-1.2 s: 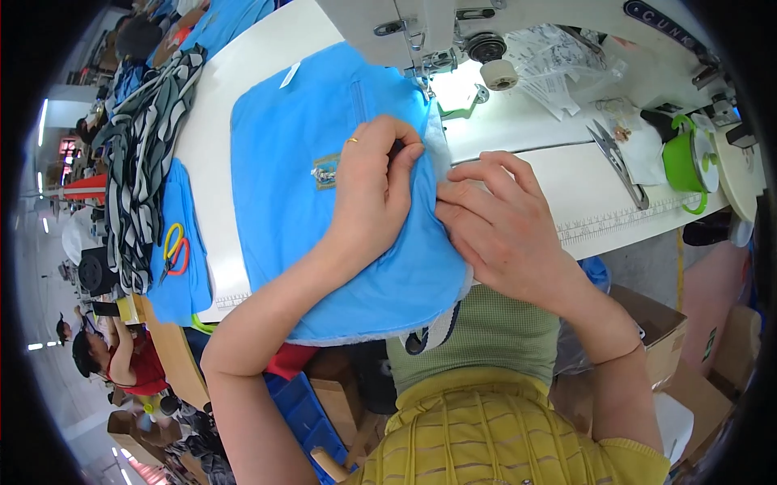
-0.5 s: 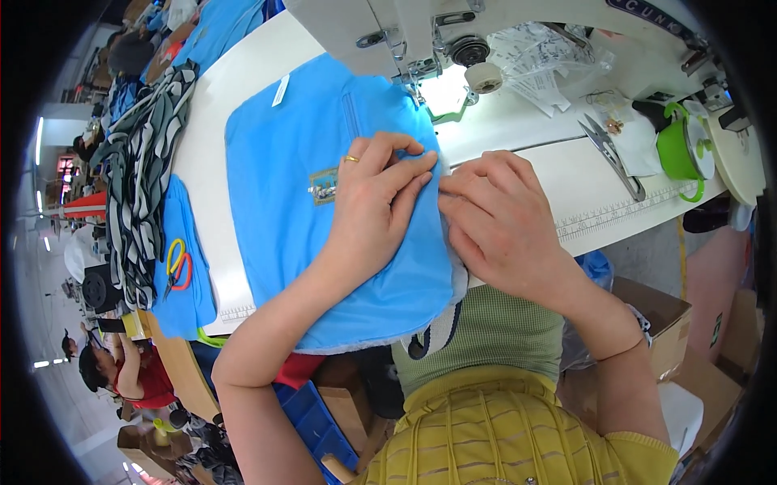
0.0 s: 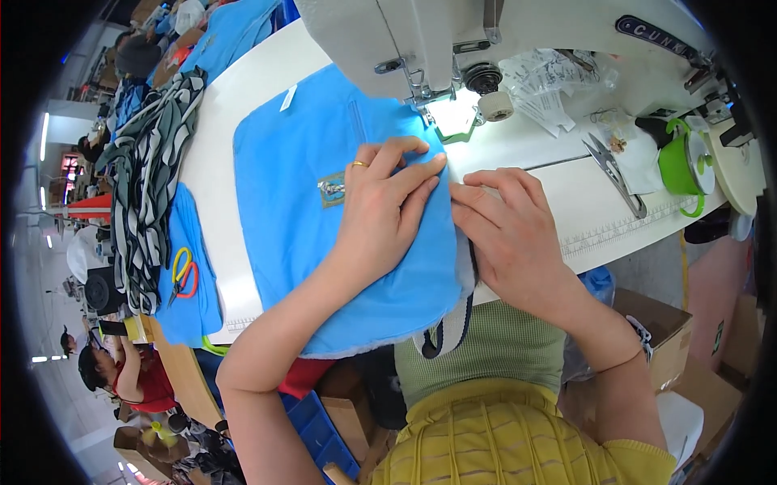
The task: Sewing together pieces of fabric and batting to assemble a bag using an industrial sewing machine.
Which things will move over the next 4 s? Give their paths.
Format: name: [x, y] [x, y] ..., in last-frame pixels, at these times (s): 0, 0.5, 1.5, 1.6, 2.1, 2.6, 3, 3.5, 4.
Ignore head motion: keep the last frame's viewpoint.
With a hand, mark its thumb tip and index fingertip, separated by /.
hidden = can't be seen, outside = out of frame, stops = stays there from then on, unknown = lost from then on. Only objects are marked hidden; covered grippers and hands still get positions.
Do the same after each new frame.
blue fabric bag panel with zipper: [342, 209] [340, 193] [336, 188] [335, 181] [345, 177] [338, 180] [332, 178] [334, 177] [342, 176]
grey webbing strap with navy edges: [444, 332] [444, 332] [444, 332] [444, 332] [444, 332] [436, 257] [445, 246] hidden hidden
left hand: [429, 185]/[442, 163] [416, 175]/[434, 169] [417, 186]/[439, 160] [414, 176]/[440, 150] [441, 263]/[419, 237] [413, 231]/[407, 226] [402, 204]/[383, 203] [412, 253]/[410, 244] [432, 226]/[420, 221]
right hand: [474, 233]/[456, 209] [463, 239]/[449, 207] [467, 239]/[446, 197] [470, 235]/[445, 190] [480, 237]/[466, 198] [432, 318]/[433, 282] [447, 297]/[447, 275] [324, 371]/[310, 354] [471, 227]/[473, 219]

